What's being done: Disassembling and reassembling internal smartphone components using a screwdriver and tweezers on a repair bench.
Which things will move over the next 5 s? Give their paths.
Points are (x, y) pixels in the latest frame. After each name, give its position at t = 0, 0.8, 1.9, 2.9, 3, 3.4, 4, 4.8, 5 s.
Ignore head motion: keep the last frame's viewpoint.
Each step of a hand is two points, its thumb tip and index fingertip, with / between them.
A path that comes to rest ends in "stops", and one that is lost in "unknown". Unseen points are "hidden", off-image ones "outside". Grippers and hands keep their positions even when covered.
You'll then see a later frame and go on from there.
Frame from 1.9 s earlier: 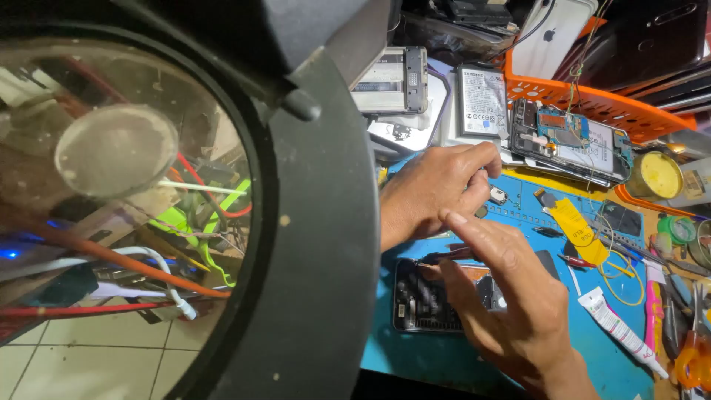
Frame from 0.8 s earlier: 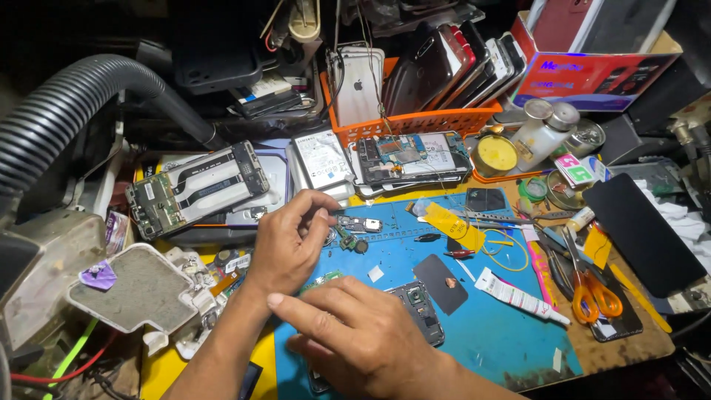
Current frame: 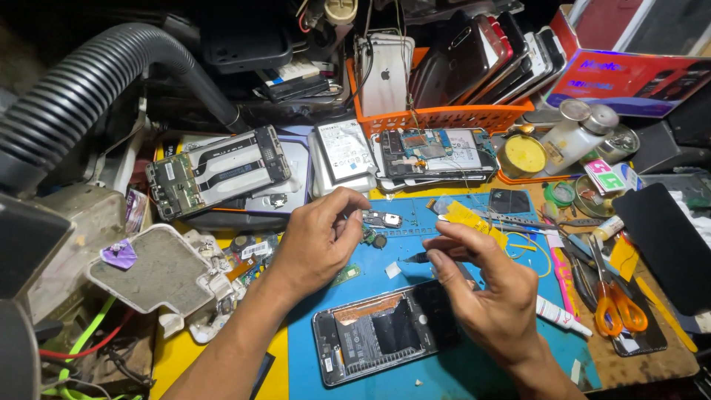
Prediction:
precision screwdriver: (447, 254) (444, 251) (400, 305) (347, 324) (344, 326) (330, 330) (338, 324) (349, 329) (339, 336)
left hand: (358, 215)/(367, 212) (388, 270)/(388, 261) (345, 214)/(363, 209) (348, 215)/(365, 212) stops
right hand: (434, 258)/(442, 225) (452, 243)/(470, 212) (400, 311)/(413, 257) (346, 322)/(342, 289) (342, 327)/(336, 294) (327, 344)/(305, 304) (334, 334)/(315, 292) (327, 329)/(326, 302) (333, 341)/(315, 309)

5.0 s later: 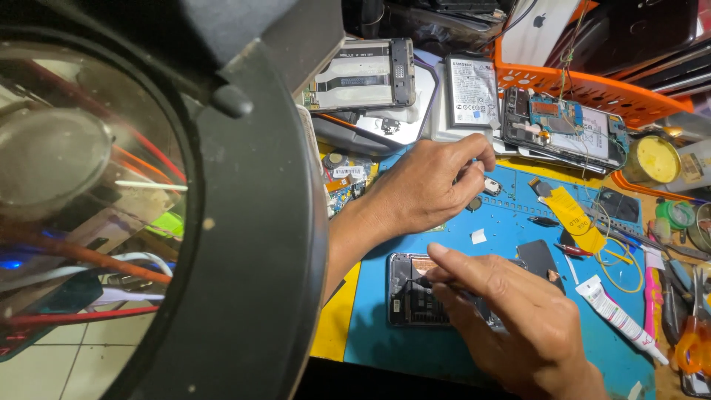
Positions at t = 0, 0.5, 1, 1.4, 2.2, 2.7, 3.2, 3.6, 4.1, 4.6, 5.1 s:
smartphone with back cover removed: (442, 293) (442, 293) (442, 293) (481, 294) (556, 190) (507, 153) (504, 173) (495, 174) (495, 174) (507, 314) (502, 308)
precision screwdriver: (453, 286) (463, 279) (480, 282) (666, 333) (439, 347) (557, 271) (569, 278) (590, 296) (642, 321) outside (650, 259)
left hand: (474, 169)/(488, 172) (473, 171)/(489, 171) (491, 194)/(493, 187) (478, 347)/(488, 258) (567, 211)/(562, 150) (497, 105)/(553, 133) (521, 144)/(563, 180) (489, 123)/(539, 171) (489, 112)/(532, 167) (504, 367)/(518, 287) (493, 360)/(521, 270)
right hand: (438, 288)/(436, 251) (433, 289)/(448, 244) (487, 296)/(498, 262) (641, 330)/(669, 289) (433, 344)/(427, 316) (515, 250)/(493, 231) (519, 256)/(494, 230) (539, 267)/(542, 227) (600, 284)/(597, 252) outside (616, 257)/(701, 212)

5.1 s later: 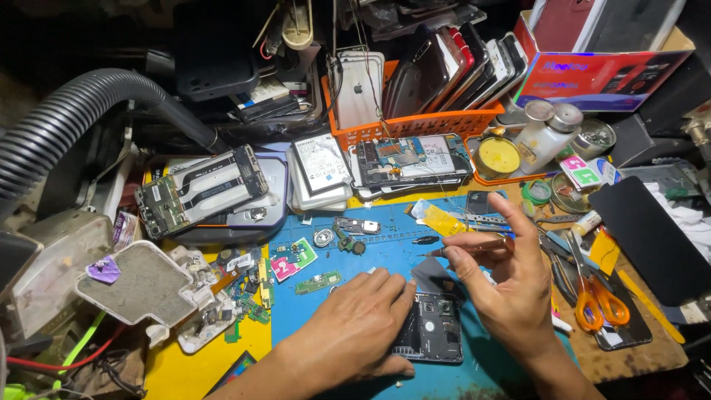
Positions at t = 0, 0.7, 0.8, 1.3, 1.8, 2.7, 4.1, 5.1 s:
smartphone with back cover removed: (409, 327) (392, 325) stops
precision screwdriver: (472, 248) (434, 241) (428, 242) (390, 257) (388, 258) (402, 255) (501, 342) (493, 349)
left hand: (413, 379)/(409, 287) (349, 245)/(336, 240) (345, 256)/(338, 248) (308, 261)/(306, 257) (328, 276)/(340, 262) (339, 275)/(339, 280) (364, 308)/(347, 286) (365, 308)/(350, 286)
right hand: (450, 255)/(488, 198) (424, 252)/(441, 204) (421, 252)/(436, 202) (384, 270)/(390, 221) (381, 268)/(392, 222) (395, 258)/(412, 215) (490, 351)/(510, 307) (489, 368)/(489, 327)

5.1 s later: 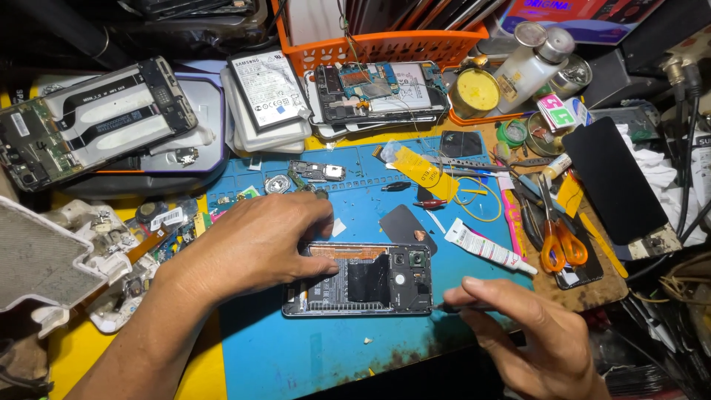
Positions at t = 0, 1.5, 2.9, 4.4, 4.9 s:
smartphone with back cover removed: (357, 280) (365, 281) (414, 251) (324, 203) (307, 154)
precision screwdriver: (475, 306) (518, 284) (547, 252) (432, 197) (418, 195)
left hand: (332, 267)/(313, 243) (356, 326)/(346, 253) (395, 312)/(405, 213) (319, 211)/(355, 155) (262, 136)/(299, 105)
right hand: (468, 324)/(473, 284) (502, 285)/(489, 241) (497, 226)/(475, 196) (384, 192)/(382, 167) (343, 216)/(334, 129)

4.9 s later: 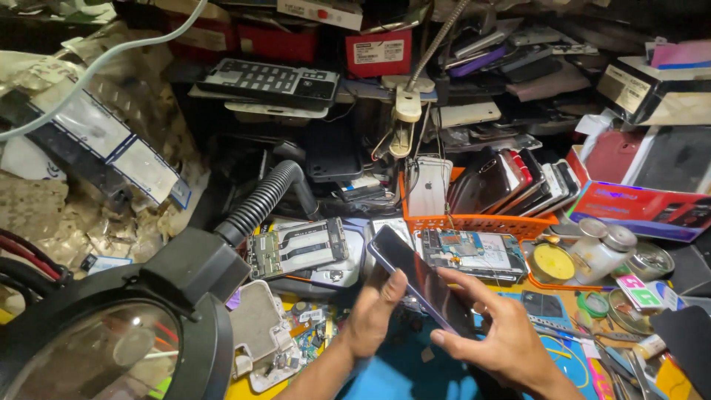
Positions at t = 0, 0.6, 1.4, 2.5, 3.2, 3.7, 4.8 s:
smartphone with back cover removed: (424, 286) (438, 289) (432, 298) (422, 307) (421, 307) (430, 296) (419, 294)
precision screwdriver: (500, 332) (487, 327) (487, 332) (463, 356) (466, 355) hidden (478, 373)
left hand: (402, 270)/(418, 253) (388, 258)/(388, 265) (391, 261)/(394, 258) (406, 271)/(400, 252) (405, 269)/(401, 252) (415, 275)/(418, 252) (438, 311)/(406, 246)
right hand: (438, 337)/(437, 271) (439, 339)/(459, 276) (456, 343)/(437, 298) (417, 367)/(423, 295) (423, 371)/(426, 293) (422, 356)/(448, 283) (424, 347)/(438, 315)

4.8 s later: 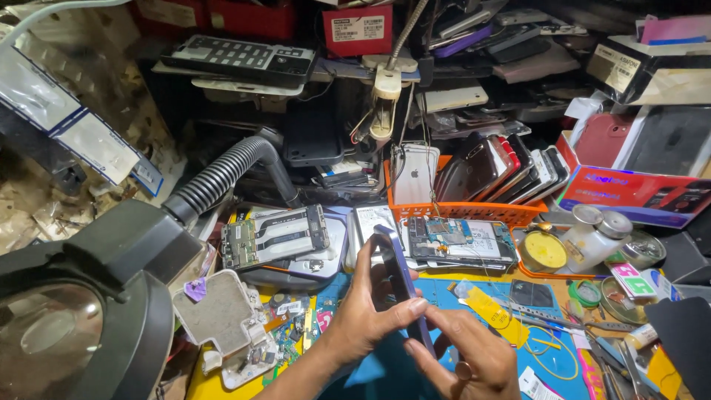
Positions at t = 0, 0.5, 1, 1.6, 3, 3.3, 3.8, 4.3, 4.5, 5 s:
smartphone with back cover removed: (400, 287) (394, 305) (391, 311) (423, 298) (381, 231) (362, 210) (339, 221) (347, 257) (391, 270) (391, 262)
precision screwdriver: (462, 370) (488, 360) (487, 350) (492, 341) (462, 388) outside outside (465, 325) (511, 291) (475, 307)
small dark plastic packet: hidden hidden hidden hidden outside outside (282, 385) (311, 340) hidden hidden
left hand: (419, 303)/(388, 236) (399, 298)/(417, 255) (390, 304)/(424, 260) (438, 343)/(416, 248) (390, 267)/(375, 181) (356, 243)/(369, 164) (342, 255)/(356, 152) (351, 278)/(359, 188) (409, 313)/(380, 212) (393, 303)/(379, 217)
right hand: (406, 343)/(420, 309) (434, 332)/(442, 293) (435, 326)/(438, 289) (447, 322)/(429, 320) (408, 357)/(406, 345) outside (319, 398)/(315, 373) (427, 290)/(395, 276) (524, 252)/(484, 242) (453, 305)/(450, 288)

